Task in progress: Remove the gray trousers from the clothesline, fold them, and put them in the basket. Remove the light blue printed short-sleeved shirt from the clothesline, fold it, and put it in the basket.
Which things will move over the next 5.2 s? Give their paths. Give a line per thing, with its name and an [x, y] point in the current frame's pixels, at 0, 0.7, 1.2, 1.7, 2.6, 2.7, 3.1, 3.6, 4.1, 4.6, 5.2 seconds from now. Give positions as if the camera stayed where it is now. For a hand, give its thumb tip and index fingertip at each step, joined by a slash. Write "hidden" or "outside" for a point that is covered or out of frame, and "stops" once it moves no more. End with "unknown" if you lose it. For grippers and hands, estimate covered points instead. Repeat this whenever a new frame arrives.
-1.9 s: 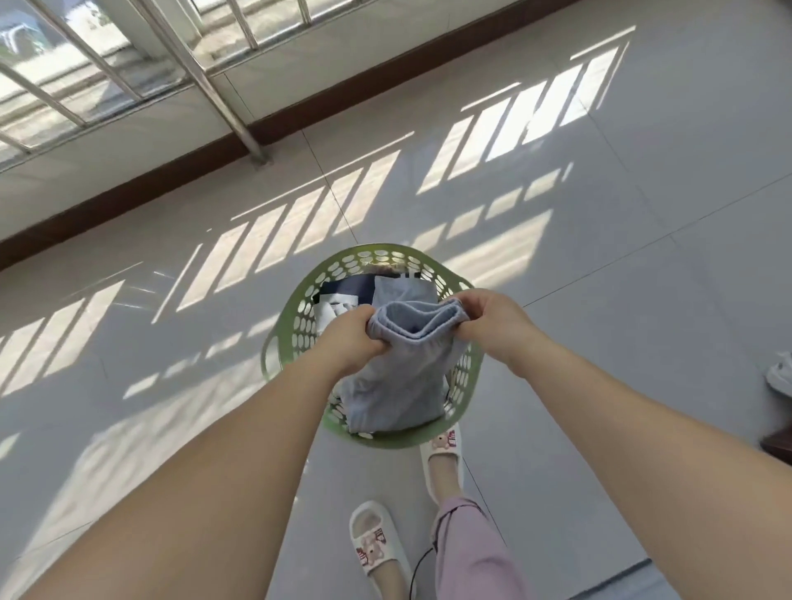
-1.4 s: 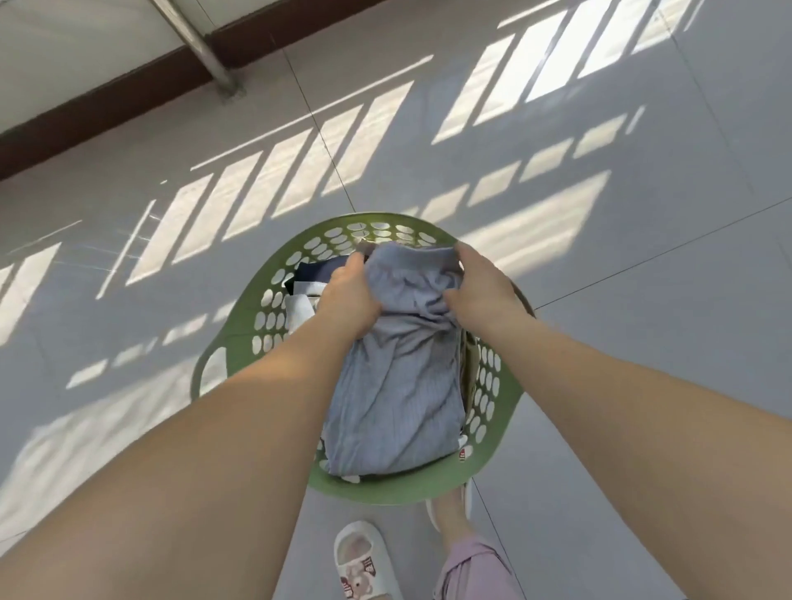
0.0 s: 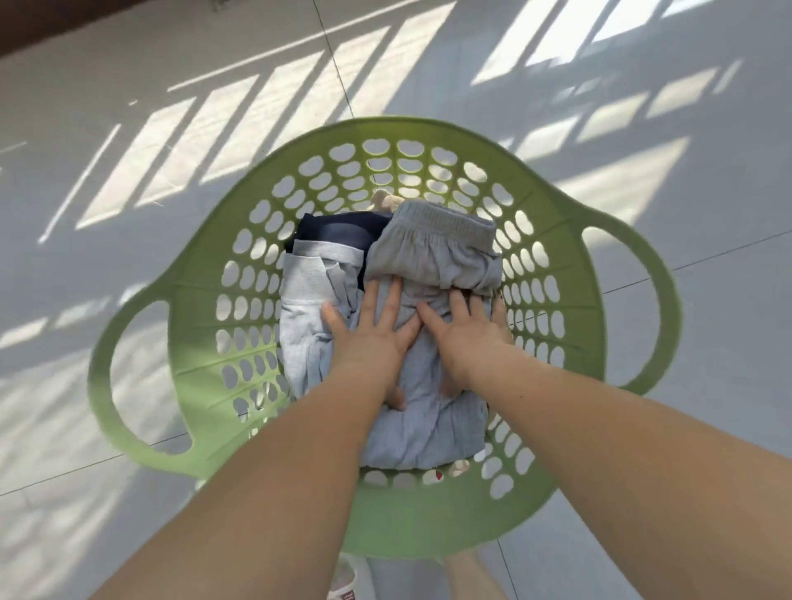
gray trousers: [427, 334] [407, 396] stops

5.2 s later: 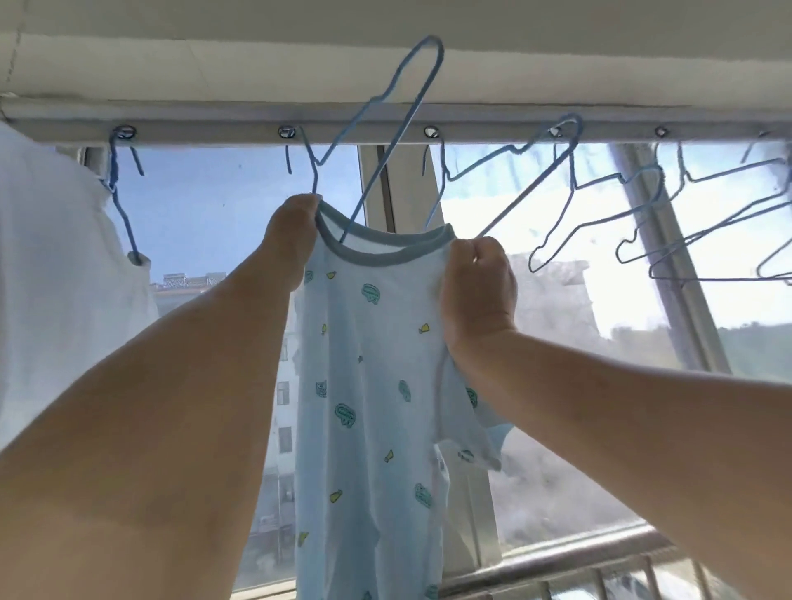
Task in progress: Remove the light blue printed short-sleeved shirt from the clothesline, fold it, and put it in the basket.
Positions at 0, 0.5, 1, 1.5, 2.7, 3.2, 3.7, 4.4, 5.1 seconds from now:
light blue printed short-sleeved shirt: [374, 421] [380, 535] outside outside hidden hidden hidden hidden hidden
left hand: [316, 200]/[331, 210] [290, 309]/[311, 317] [386, 579]/outside outside outside unknown
right hand: [464, 247]/[450, 260] [444, 292]/[441, 315] [518, 599]/outside outside outside outside unknown

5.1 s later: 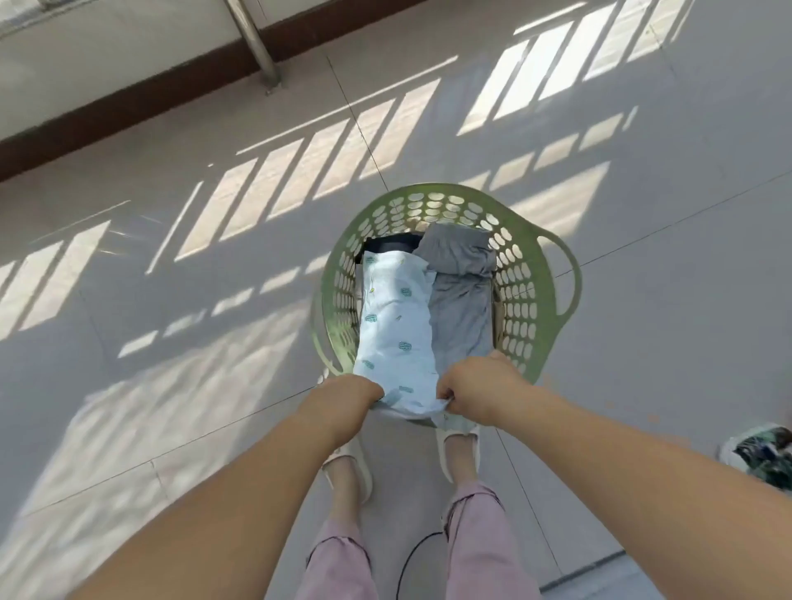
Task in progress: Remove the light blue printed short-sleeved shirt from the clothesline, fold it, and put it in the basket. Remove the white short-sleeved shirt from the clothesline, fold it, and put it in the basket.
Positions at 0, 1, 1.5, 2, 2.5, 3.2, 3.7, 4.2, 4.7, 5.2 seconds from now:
light blue printed short-sleeved shirt: [398, 334] [380, 316] stops
left hand: [347, 407]/[364, 410] [306, 262]/[323, 258] unknown
right hand: [456, 392]/[442, 401] [366, 256]/[358, 259] unknown

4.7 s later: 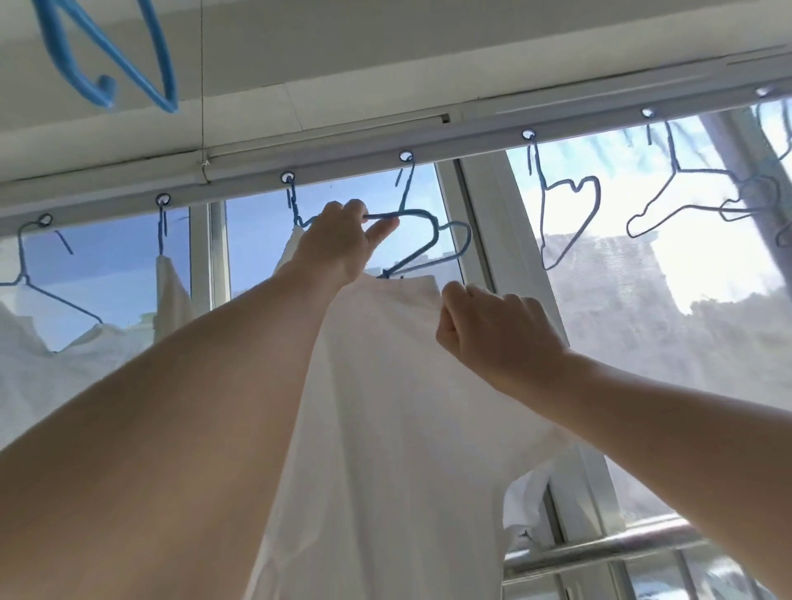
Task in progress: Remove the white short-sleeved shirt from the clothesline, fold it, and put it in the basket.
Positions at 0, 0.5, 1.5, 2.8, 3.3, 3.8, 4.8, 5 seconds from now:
white short-sleeved shirt: [402, 439] [363, 460] [343, 417] outside outside outside hidden hidden
blue hanger with small hooks: [365, 235] [365, 252] [365, 252] [365, 252] hidden hidden hidden hidden
left hand: [392, 215]/[364, 214] [272, 319]/[276, 296] [282, 260]/[279, 244] [289, 543]/[293, 558] outside outside outside outside
right hand: [448, 301]/[459, 311] [375, 306]/[391, 315] [372, 309]/[372, 321] [433, 563]/[433, 568] outside outside outside outside

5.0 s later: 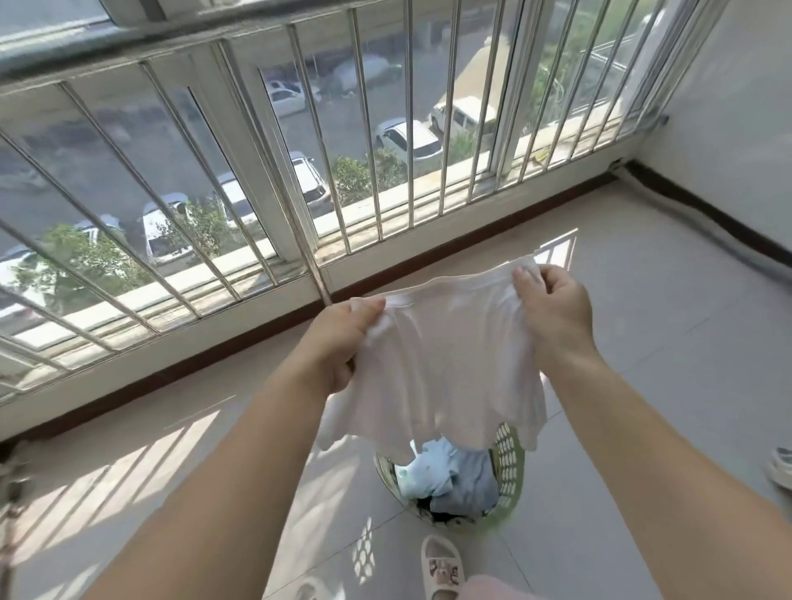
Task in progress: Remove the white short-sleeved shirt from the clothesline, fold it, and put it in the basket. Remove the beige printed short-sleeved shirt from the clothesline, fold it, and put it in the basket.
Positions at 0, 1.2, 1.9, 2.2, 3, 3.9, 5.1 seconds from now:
white short-sleeved shirt: [443, 365] [484, 411] [490, 361] [466, 409] [459, 435] [447, 451] hidden
left hand: [385, 299]/[384, 317] [454, 358]/[452, 345] [443, 348]/[446, 351] [426, 440]/[433, 444] [428, 407]/[431, 404] [436, 406]/[440, 401] outside
right hand: [521, 267]/[513, 284] [495, 368]/[497, 361] [544, 346]/[514, 340] [520, 448]/[495, 442] [493, 417]/[486, 421] [449, 400]/[443, 399] outside

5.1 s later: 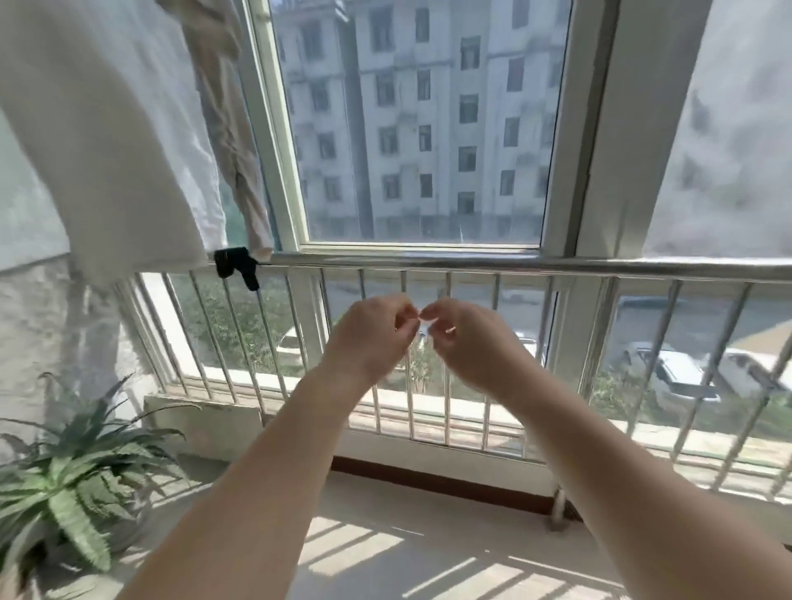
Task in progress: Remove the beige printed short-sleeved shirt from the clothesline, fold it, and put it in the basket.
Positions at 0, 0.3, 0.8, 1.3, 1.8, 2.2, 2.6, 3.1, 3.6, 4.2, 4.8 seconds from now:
beige printed short-sleeved shirt: [223, 111] [223, 111] [223, 111] outside outside [211, 22] [246, 88] [244, 143] [266, 139] [281, 152] [350, 295]
left hand: [421, 316]/[418, 315] [316, 148]/[312, 113] outside outside outside outside outside [148, 10]/outside outside outside [290, 156]/[283, 168]
right hand: [432, 328]/[416, 312] [327, 151]/[306, 120] outside outside outside outside outside outside outside outside [354, 157]/[366, 179]

